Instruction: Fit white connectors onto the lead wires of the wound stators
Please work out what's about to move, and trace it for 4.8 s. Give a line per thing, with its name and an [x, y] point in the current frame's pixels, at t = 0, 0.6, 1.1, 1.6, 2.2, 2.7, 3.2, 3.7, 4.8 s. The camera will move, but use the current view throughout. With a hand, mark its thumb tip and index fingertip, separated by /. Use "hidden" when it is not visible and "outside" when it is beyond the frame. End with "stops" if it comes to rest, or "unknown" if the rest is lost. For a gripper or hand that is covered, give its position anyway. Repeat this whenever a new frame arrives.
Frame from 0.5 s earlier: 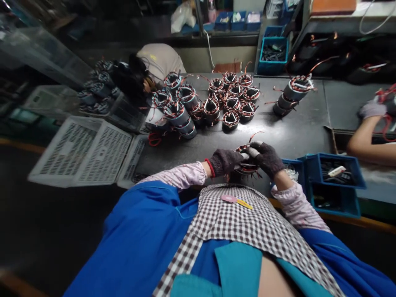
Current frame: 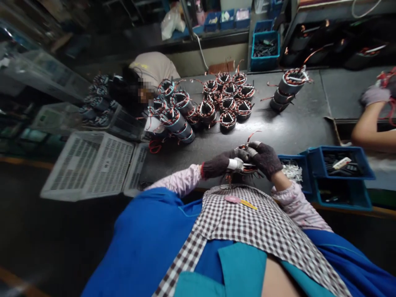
wound stator with red leads: [246, 159] [246, 157] [247, 157] [233, 148] [210, 146] stops
wound stator with red leads: [247, 167] [247, 167] [247, 167] [247, 167] [243, 162] [247, 158] [245, 160] stops
left hand: [243, 164]/[246, 157] [255, 157]/[255, 147] [251, 174]/[252, 163] [237, 159]/[236, 153] [223, 147]/[224, 141] [238, 170]/[242, 167] [242, 167]/[241, 165] [230, 155]/[234, 148] [235, 165]/[235, 165]
right hand: [247, 147]/[244, 147] [259, 149]/[261, 149] [265, 135]/[266, 134] [301, 170]/[300, 169] [252, 159]/[256, 157] [245, 149]/[248, 146] [254, 134]/[251, 142] [248, 156]/[246, 152] [250, 157]/[249, 154]

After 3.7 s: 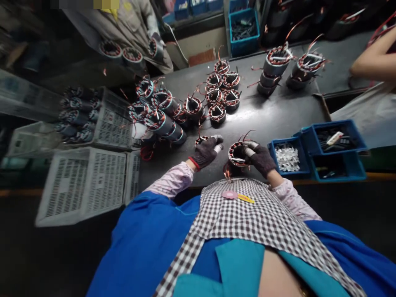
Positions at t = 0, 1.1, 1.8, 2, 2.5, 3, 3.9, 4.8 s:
wound stator with red leads: [239, 155] [237, 156] [235, 155] [238, 154] [240, 153] [225, 156] [206, 159] [206, 159]
wound stator with red leads: [238, 169] [238, 169] [238, 169] [238, 169] [238, 169] [238, 169] [241, 152] [240, 154]
left hand: [224, 150]/[228, 142] [231, 160]/[231, 159] [245, 149]/[235, 155] [249, 151]/[243, 151] [245, 168]/[244, 161] unknown
right hand: [243, 149]/[240, 145] [244, 149]/[243, 146] [240, 151]/[239, 149] [249, 146]/[252, 146] [247, 132]/[246, 129] [295, 156]/[292, 158] [238, 147]/[242, 145] [240, 150]/[240, 152]

